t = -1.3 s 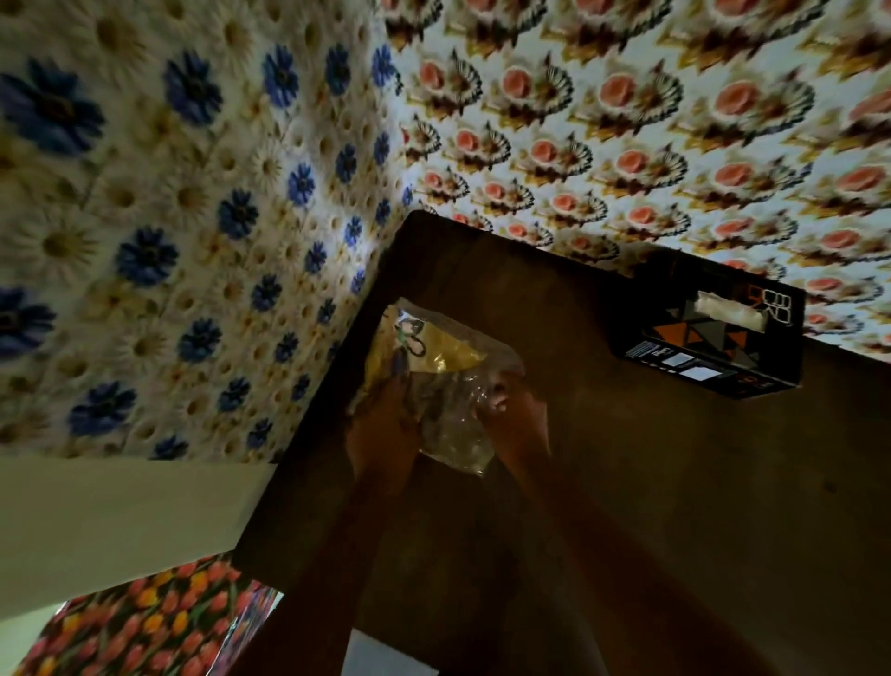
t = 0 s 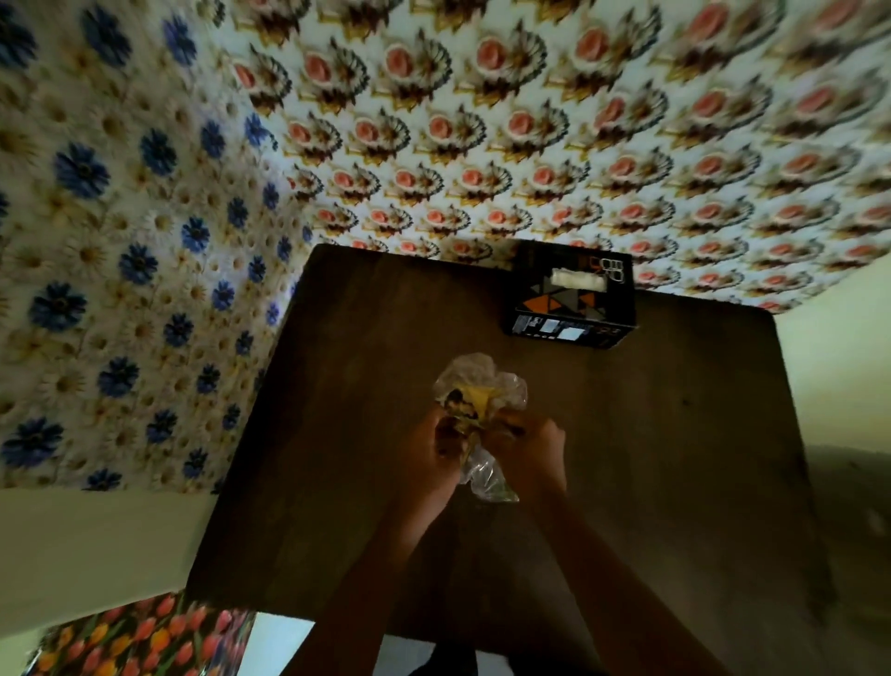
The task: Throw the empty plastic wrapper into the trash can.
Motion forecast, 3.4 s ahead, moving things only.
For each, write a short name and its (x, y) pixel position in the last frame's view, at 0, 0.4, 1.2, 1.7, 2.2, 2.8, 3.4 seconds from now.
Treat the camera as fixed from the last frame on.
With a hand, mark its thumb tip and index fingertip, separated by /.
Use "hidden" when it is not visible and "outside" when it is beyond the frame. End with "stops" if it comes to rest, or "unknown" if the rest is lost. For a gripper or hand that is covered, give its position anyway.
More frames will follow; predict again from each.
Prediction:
clear and yellow plastic wrapper: (479, 418) (665, 479) outside outside outside (789, 476) (746, 479)
left hand: (469, 440)/(467, 414) (658, 493)/(635, 428) (876, 601)/outside outside outside (760, 505)/(743, 494) (730, 488)/(720, 478)
right hand: (487, 435)/(486, 432) (655, 491)/(655, 491) outside outside outside (792, 485)/(791, 477) (760, 479)/(758, 473)

